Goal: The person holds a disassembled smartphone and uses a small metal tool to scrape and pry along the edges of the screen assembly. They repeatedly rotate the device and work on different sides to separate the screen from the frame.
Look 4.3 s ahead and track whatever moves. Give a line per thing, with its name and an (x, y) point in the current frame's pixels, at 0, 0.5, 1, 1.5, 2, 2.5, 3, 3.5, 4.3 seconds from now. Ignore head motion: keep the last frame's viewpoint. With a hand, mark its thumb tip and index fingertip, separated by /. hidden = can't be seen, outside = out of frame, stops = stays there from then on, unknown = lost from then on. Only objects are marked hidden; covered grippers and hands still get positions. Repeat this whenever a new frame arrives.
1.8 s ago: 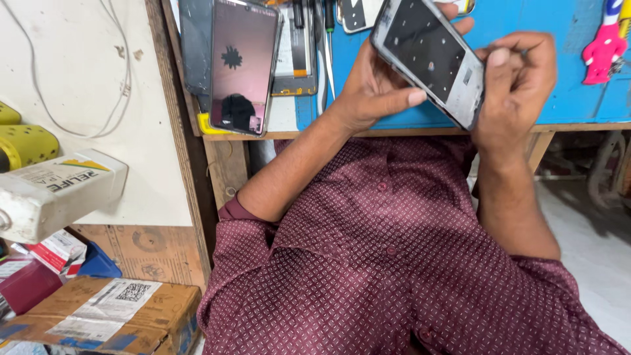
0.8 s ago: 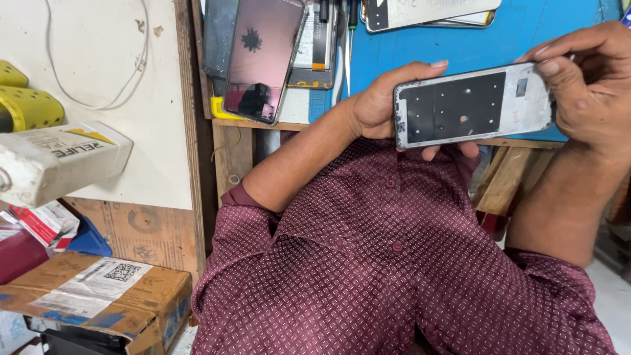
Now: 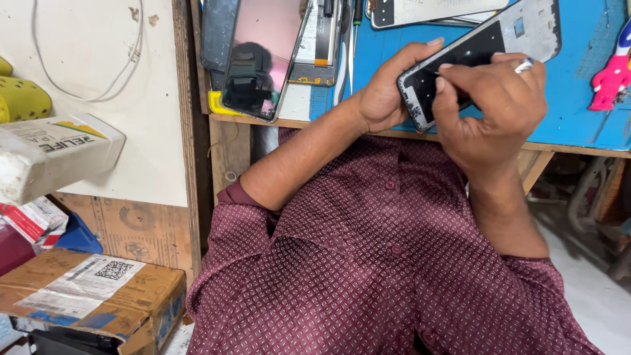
disassembled smartphone frame: (478, 62) (476, 62) (475, 58) (468, 56) (466, 57) (472, 64) (476, 65) (474, 65) (469, 85)
small metal scraping blade tool: (478, 68) (471, 67) (458, 74) (471, 65) (471, 62) (497, 50) (528, 62) (521, 48) (577, 37)
left hand: (432, 42)/(459, 70) (431, 42)/(454, 70) (433, 44)/(460, 73) (424, 49)/(448, 75) (424, 44)/(444, 75) (425, 49)/(450, 74) (419, 37)/(472, 75) (424, 40)/(472, 71) (423, 49)/(478, 89)
right hand: (443, 80)/(446, 77) (434, 88)/(438, 78) (411, 87)/(424, 86) (428, 75)/(444, 74) (426, 76)/(436, 76) (449, 64)/(461, 64) (489, 67)/(500, 58) (484, 60)/(487, 51) (545, 33)/(550, 38)

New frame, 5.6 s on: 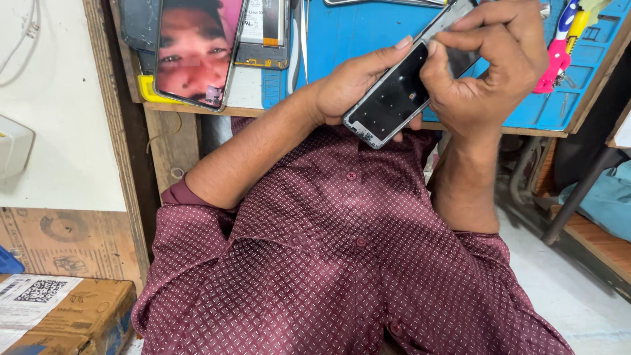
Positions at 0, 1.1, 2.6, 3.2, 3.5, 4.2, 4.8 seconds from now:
disassembled smartphone frame: (416, 75) (416, 74) (416, 68) (418, 67) (417, 63) stops
small metal scraping blade tool: (488, 26) (514, 9) (580, 24) (505, 31) (461, 35) (445, 43) (429, 59)
left hand: (400, 39)/(434, 87) (396, 36)/(437, 76) (386, 27)/(444, 65) (391, 28)/(443, 66) (392, 23)/(430, 66) (394, 22)/(425, 66) (392, 23)/(421, 51)
right hand: (430, 38)/(452, 40) (459, 27)/(473, 22) (563, 18)/(569, 12) (494, 32)/(516, 20) (415, 64)/(419, 55) (408, 70)/(411, 64) (385, 76)/(393, 75)

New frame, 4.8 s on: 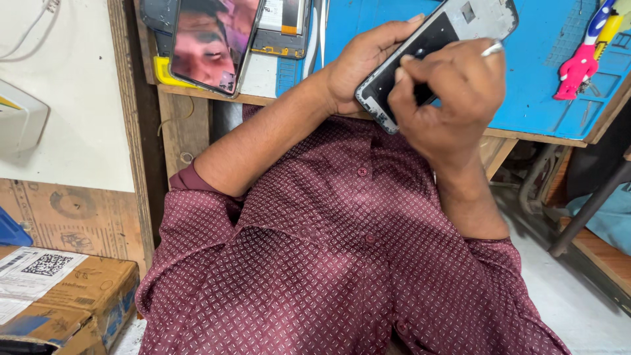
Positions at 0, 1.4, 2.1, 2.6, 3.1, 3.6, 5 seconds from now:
disassembled smartphone frame: (436, 57) (435, 48) (440, 58) (434, 62) (431, 68) (429, 67) (422, 73)
small metal scraping blade tool: (450, 56) (410, 79) (524, 9) (543, 1) outside (566, 29) (530, 26)
left hand: (413, 19)/(441, 49) (410, 15)/(441, 39) (413, 22)/(450, 55) (410, 26)/(450, 59) (409, 32)/(452, 59) (410, 21)/(463, 55) (427, 20)/outside
right hand: (403, 71)/(411, 71) (370, 94)/(376, 92) (469, 28)/(479, 25) (485, 20)/(496, 19) (490, 18)/(504, 15) (537, 3)/(544, 1) (499, 13)/(506, 9)

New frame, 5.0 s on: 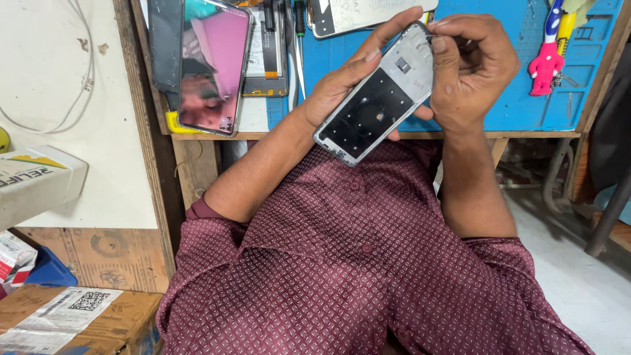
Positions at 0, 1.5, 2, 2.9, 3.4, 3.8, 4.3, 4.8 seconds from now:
disassembled smartphone frame: (382, 94) (377, 110) (377, 95) (383, 95) (376, 87) (410, 70) (412, 74) (415, 73)
small metal scraping blade tool: (467, 41) (449, 38) (457, 36) (473, 33) (483, 24) (466, 19) (407, 36) (411, 35)
left hand: (372, 52)/(408, 15) (375, 40)/(424, 103) (360, 27)/(433, 51) (367, 29)/(426, 34) (340, 31)/(400, 18) (355, 29)/(407, 20) (360, 35)/(404, 33) (364, 38)/(405, 40)
right hand: (437, 35)/(444, 30) (419, 50)/(426, 45) (481, 25)/(480, 16) (441, 33)/(459, 22) (442, 30)/(457, 33) (428, 21)/(445, 24) (370, 45)/(379, 48) (373, 46)/(385, 49)

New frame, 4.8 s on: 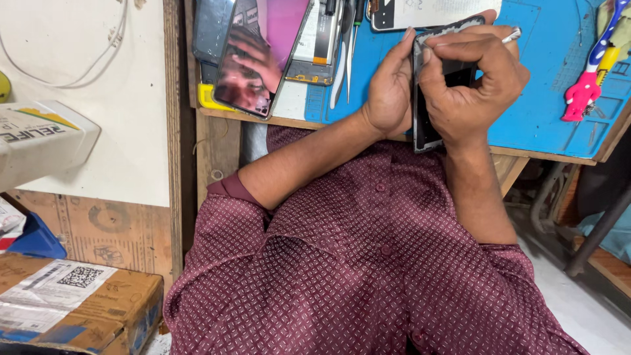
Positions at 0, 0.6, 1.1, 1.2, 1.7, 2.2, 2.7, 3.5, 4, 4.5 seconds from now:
small metal scraping blade tool: (471, 41) (468, 45) (455, 50) (453, 50) (459, 47) (460, 50) (465, 42) (450, 42) stops
left hand: (403, 37)/(444, 46) (404, 39)/(443, 49) (397, 42)/(449, 49) (397, 40)/(448, 50) (394, 39)/(443, 39) (395, 35)/(438, 44) (395, 33)/(436, 37) (399, 38)/(434, 47) (404, 35)/(426, 58) (398, 35)/(435, 42)
right hand: (428, 47)/(441, 51) (425, 47)/(441, 53) (416, 51)/(428, 57) (414, 52)/(425, 59) (429, 46)/(444, 54) (435, 54)/(442, 53) (420, 53)/(424, 44) (411, 60)/(415, 51) (412, 49)/(419, 46) (411, 57)/(421, 51)

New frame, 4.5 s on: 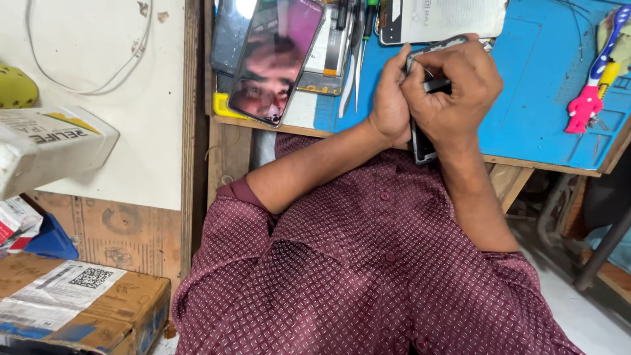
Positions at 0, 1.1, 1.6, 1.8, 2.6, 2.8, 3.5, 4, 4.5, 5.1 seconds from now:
disassembled smartphone frame: (440, 95) (306, 182) (428, 103) (450, 92) (444, 91) (444, 90) (443, 91) (445, 93) (455, 81) (449, 92)
small metal scraping blade tool: (452, 54) (297, 147) (446, 64) (472, 50) (462, 48) (462, 48) (464, 49) (460, 51) (463, 51) (467, 52)
left hand: (403, 48)/(438, 55) (266, 157)/(296, 135) (382, 61)/(432, 60) (405, 43)/(444, 62) (402, 44)/(444, 59) (403, 44)/(441, 56) (406, 46)/(440, 62) (413, 46)/(445, 53) (426, 36)/(455, 31) (411, 49)/(437, 59)
right hand: (415, 69)/(424, 64) (284, 167)/(285, 160) (408, 76)/(415, 71) (427, 60)/(438, 54) (423, 56)/(431, 53) (424, 56)/(433, 51) (423, 57)/(433, 55) (416, 59)/(430, 59) (461, 55)/(462, 43) (428, 66)/(430, 58)

